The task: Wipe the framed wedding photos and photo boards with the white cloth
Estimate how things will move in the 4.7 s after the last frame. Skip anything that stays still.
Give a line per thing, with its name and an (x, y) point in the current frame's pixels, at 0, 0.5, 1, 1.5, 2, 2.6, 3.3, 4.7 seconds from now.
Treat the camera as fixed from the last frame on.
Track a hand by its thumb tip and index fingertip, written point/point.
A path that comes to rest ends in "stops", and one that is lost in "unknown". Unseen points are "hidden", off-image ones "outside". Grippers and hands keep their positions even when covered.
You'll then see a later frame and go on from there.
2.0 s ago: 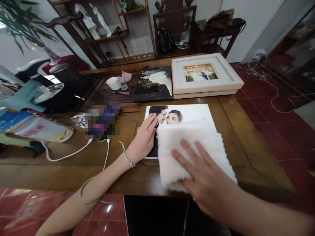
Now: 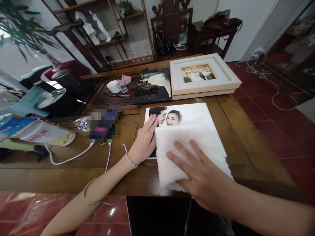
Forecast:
white cloth: (191, 154) (191, 114) (194, 161) (201, 109) (158, 110) (203, 107) (205, 110) (212, 137)
left hand: (158, 132)/(161, 118) (158, 129)/(160, 116) (159, 130)/(163, 117) (162, 133)/(166, 120) (160, 132)/(163, 132) (161, 131)/(164, 120) stops
right hand: (182, 188)/(175, 180) (182, 129)/(172, 122) (188, 189)/(189, 190) (201, 126)/(190, 123) (158, 122)/(150, 124) (207, 121)/(198, 120) (208, 125)/(197, 124) (213, 159)/(207, 163)

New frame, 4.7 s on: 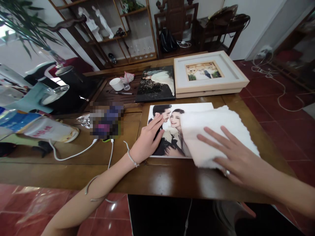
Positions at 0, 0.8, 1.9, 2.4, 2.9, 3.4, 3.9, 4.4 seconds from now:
white cloth: (218, 138) (206, 115) (202, 137) (198, 120) (198, 137) (193, 116) (195, 146) (197, 108)
right hand: (219, 161)/(213, 164) (204, 133)/(194, 130) (199, 162)/(187, 157) (196, 141)/(184, 135) (195, 163)/(185, 158) (190, 136)/(178, 129) (191, 172)/(181, 164) (190, 124)/(181, 118)

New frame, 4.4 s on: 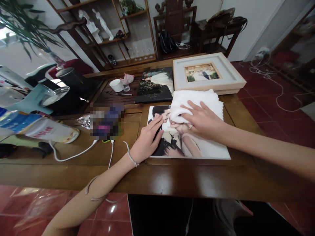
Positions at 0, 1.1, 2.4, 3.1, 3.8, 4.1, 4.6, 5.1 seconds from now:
white cloth: (196, 109) (168, 108) (213, 115) (221, 154) (214, 129) (218, 154) (205, 107) (208, 151)
left hand: (163, 131)/(168, 119) (163, 130)/(169, 125) (163, 130)/(168, 119) stops
right hand: (189, 125)/(180, 119) (164, 118)/(159, 121) (218, 134)/(207, 133) (223, 175)/(225, 183) (214, 148)/(205, 149) (221, 179)/(224, 188) (203, 122)/(194, 119) (208, 178)/(203, 177)

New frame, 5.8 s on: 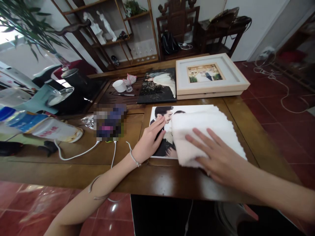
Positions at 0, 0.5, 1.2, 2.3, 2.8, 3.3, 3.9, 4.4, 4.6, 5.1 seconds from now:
white cloth: (206, 138) (201, 121) (202, 157) (198, 151) (192, 118) (200, 144) (165, 111) (215, 107) (221, 131) (216, 114)
left hand: (166, 131)/(169, 120) (165, 131)/(170, 120) (164, 131)/(169, 120) (164, 132)/(170, 120) (162, 128)/(165, 114) (166, 132)/(170, 120) (166, 133)/(168, 134) (166, 132)/(169, 120) stops
right hand: (201, 162)/(193, 158) (198, 141)/(188, 137) (197, 180)/(195, 181) (190, 174)/(187, 172) (184, 136)/(174, 131) (202, 166)/(189, 162) (162, 123)/(156, 125) (219, 122)/(208, 120) (223, 154)/(214, 156) (217, 130)/(206, 128)

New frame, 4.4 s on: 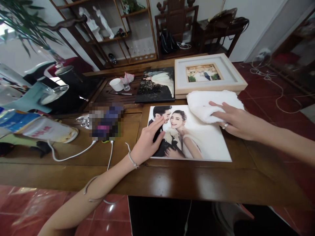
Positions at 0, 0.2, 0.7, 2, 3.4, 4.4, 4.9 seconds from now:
white cloth: (214, 107) (220, 132) (215, 114) (214, 131) (214, 158) (222, 164) (206, 109)
right hand: (217, 122)/(207, 120) (222, 155)/(213, 157) (215, 130)/(205, 128) (213, 151)/(203, 151) (221, 183)/(220, 189) (229, 192)/(236, 203) (205, 124)/(196, 123)

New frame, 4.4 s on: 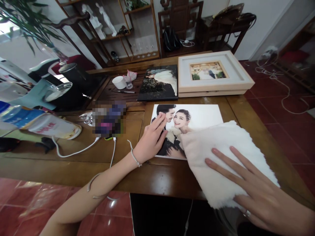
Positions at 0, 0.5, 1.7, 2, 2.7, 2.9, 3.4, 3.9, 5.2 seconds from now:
white cloth: (226, 164) (211, 108) (211, 119) (212, 161) (206, 117) (205, 154) (203, 116) (203, 146) (202, 160)
right hand: (234, 192)/(241, 203) (209, 123)/(200, 122) (206, 138)/(198, 136) (207, 188)/(211, 192) (200, 137)/(191, 132) (197, 177)/(193, 175) (196, 135)/(188, 129) (196, 165)/(186, 157) (192, 193)/(183, 182)

